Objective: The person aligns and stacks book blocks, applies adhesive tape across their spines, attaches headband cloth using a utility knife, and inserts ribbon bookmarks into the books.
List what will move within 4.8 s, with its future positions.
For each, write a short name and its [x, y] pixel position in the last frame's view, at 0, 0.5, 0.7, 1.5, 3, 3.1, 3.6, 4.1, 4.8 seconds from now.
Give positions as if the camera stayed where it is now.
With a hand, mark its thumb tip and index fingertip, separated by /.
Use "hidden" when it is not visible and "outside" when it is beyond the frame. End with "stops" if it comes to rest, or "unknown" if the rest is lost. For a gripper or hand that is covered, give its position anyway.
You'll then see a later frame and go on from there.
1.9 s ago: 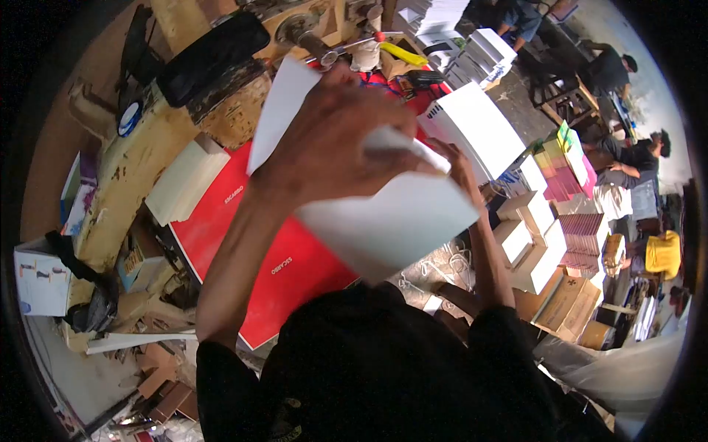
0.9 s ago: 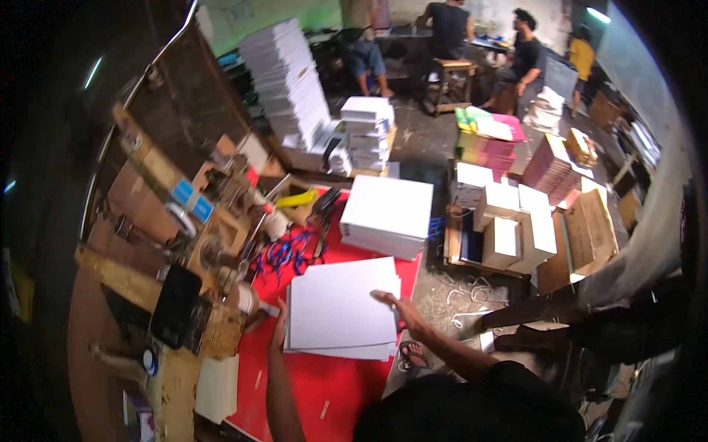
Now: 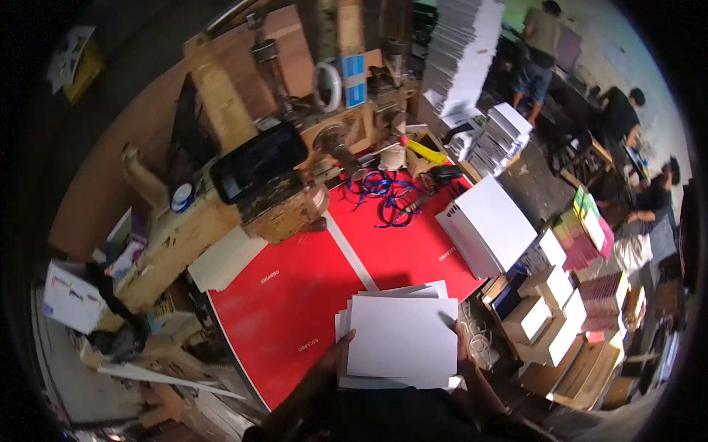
stack of white book blocks: [398, 340] [384, 336] [352, 356] [322, 347] [327, 356] stops
white book block: [403, 336] [382, 324] [347, 330] hidden hidden hidden hidden hidden hidden
left hand: [356, 331]/[359, 331] [329, 319]/[344, 324] [293, 376]/[299, 333] [246, 347]/[262, 330] [260, 366]/[270, 346] [261, 368]/[281, 355] [265, 361]/[276, 347] [273, 377]/[282, 366] [302, 381]/[310, 360]
right hand: [457, 322]/[441, 311] [442, 322]/[424, 321] [408, 316]/[385, 335] [355, 289]/[342, 280] [373, 317]/[359, 304] [376, 318]/[358, 310] [362, 299]/[348, 280] [373, 319]/[359, 301] [391, 361]/[358, 302]

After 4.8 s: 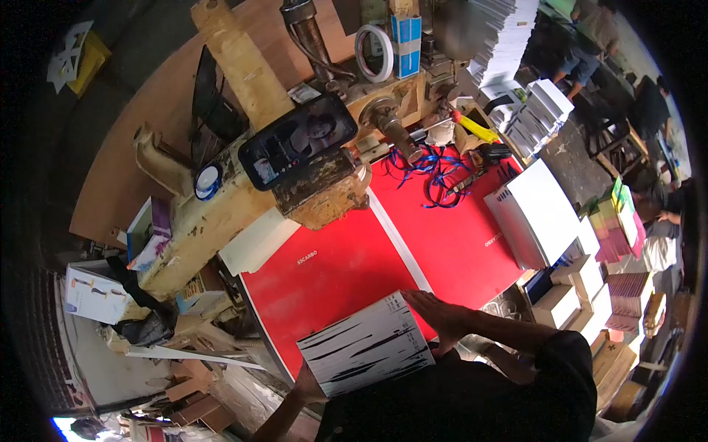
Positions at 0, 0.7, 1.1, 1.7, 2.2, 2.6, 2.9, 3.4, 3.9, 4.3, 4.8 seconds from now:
stack of white book blocks: [365, 346] [410, 323] [488, 259] [494, 238] [498, 234] stops
stack of white book blocks: hidden hidden hidden hidden outside outside [430, 440] outside [439, 441] [487, 405] [364, 343]
left hand: [338, 374]/[347, 350] [350, 317]/[362, 293] [426, 221]/[448, 198] [438, 188]/[445, 188] [408, 289]/[398, 265] [400, 291]/[393, 268] [443, 380]/[451, 371] [416, 435]/[426, 422] [447, 433]/[439, 420] [457, 409]/[460, 395] [327, 335]/[362, 316]
right hand: [431, 356]/[403, 294] [447, 365]/[466, 308] [493, 317]/[542, 279] [496, 300]/[546, 271] [457, 367]/[466, 359] [455, 431]/[461, 436] outside outside outside [469, 430]/[484, 419] [357, 417]/[409, 376]

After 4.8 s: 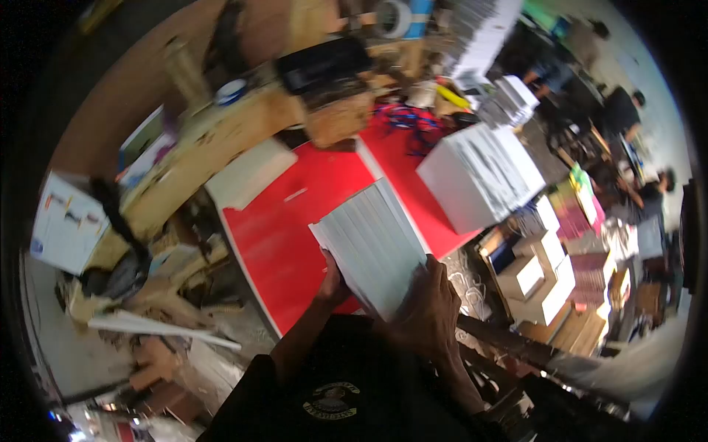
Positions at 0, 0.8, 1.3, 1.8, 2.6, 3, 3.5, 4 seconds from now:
stack of white book blocks: [371, 249] [306, 282] stops
white book block: hidden hidden [330, 264] [341, 251] [375, 231] [375, 231] hidden hidden
white book block: hidden hidden hidden hidden [329, 252] [380, 205] [370, 227] hidden
white book block: hidden hidden hidden hidden hidden hidden [327, 263] [370, 229]
left hand: [325, 255]/[355, 242] [297, 285]/[316, 260] [293, 283]/[316, 262] [291, 286]/[316, 264] [295, 283]/[312, 260] stops
right hand: [378, 319]/[428, 257] [327, 309]/[340, 279] [346, 292]/[349, 277] [358, 278]/[360, 262] [344, 271]/[347, 259] [408, 223]/[408, 208] [337, 280]/[336, 265] [343, 288]/[346, 264]

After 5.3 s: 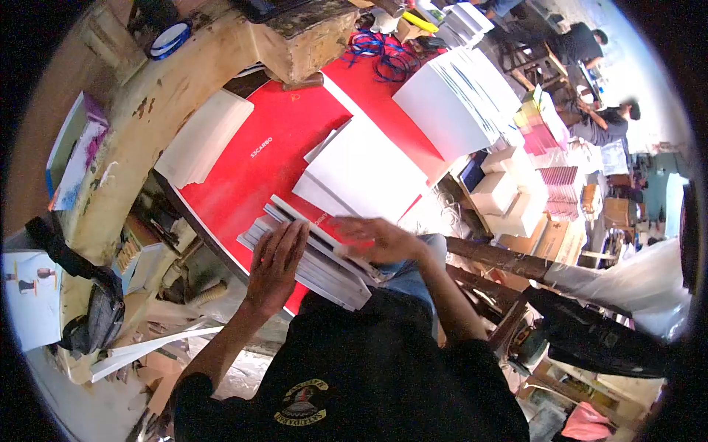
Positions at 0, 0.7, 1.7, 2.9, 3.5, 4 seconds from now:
stack of white book blocks: [310, 256] [310, 256] [304, 265] [299, 267] [299, 270] [293, 275]
left hand: [288, 255]/[306, 226] [295, 268]/[300, 228] [294, 281]/[297, 240] [291, 288]/[292, 246] [297, 287]/[282, 246] [294, 289]/[284, 250]
right hand: [345, 254]/[336, 227] [357, 225]/[355, 198] [347, 233]/[349, 215] [323, 275]/[316, 245] [362, 217]/[364, 186] [317, 272]/[314, 241]

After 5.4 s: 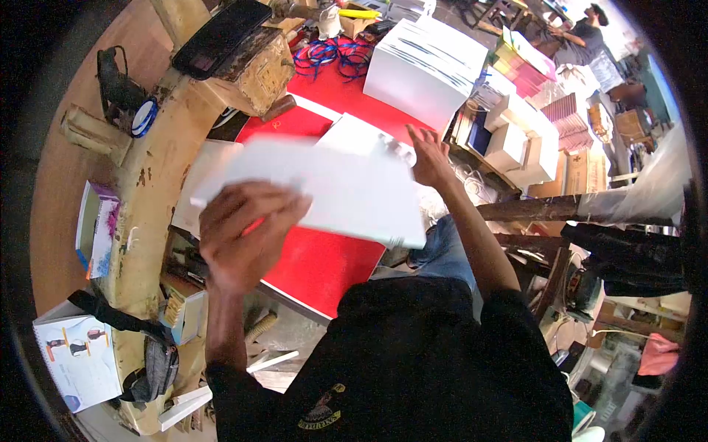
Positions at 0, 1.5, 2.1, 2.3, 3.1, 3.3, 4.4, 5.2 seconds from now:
stack of white book blocks: [360, 141] [388, 228] [379, 211] [371, 211] [374, 213] [374, 232] [389, 132] [400, 101]
white book block: [315, 190] [379, 207] hidden hidden hidden hidden hidden hidden
left hand: [289, 215]/[305, 199] [326, 221]/[336, 228] [312, 261]/[312, 246] [313, 279]/[310, 268] [312, 268]/[313, 245] [310, 281]/[321, 267] [349, 151]/[351, 101] [182, 251]/[178, 257]
right hand: [395, 174]/[409, 124] [424, 207]/[412, 214] [397, 157]/[380, 150] [381, 138]/[357, 147] [385, 138]/[361, 153] [399, 194]/[348, 142] [427, 168]/[424, 103] [376, 135]/[378, 69]

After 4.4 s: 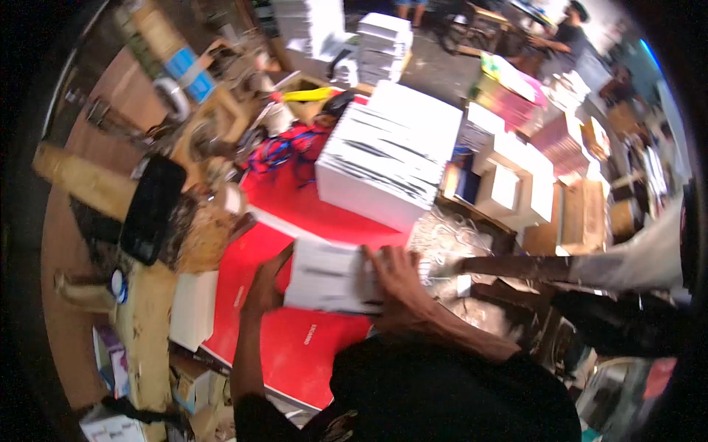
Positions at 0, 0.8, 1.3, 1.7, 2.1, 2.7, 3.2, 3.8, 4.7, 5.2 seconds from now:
stack of white book blocks: [335, 276] [351, 223] stops
stack of cream paper: [194, 309] [194, 309] [195, 310] [247, 315] [323, 297] [321, 282] stops
left hand: [301, 293]/[296, 241] [183, 360]/[181, 360] [177, 334]/[184, 324] [253, 358]/[251, 349] [326, 342]/[319, 330] [249, 326]/[236, 299] [353, 112]/[353, 91] [389, 132]/[386, 117] [383, 119]/[376, 94] [349, 93]/[364, 96]
right hand: [375, 309]/[366, 246] [316, 294]/[303, 232] [183, 282]/[186, 268] [266, 299]/[272, 277] [361, 282]/[370, 261] [426, 276]/[415, 273] [420, 146]/[434, 126] [443, 81]/[454, 65] [414, 117]/[411, 112] [453, 123]/[442, 111]

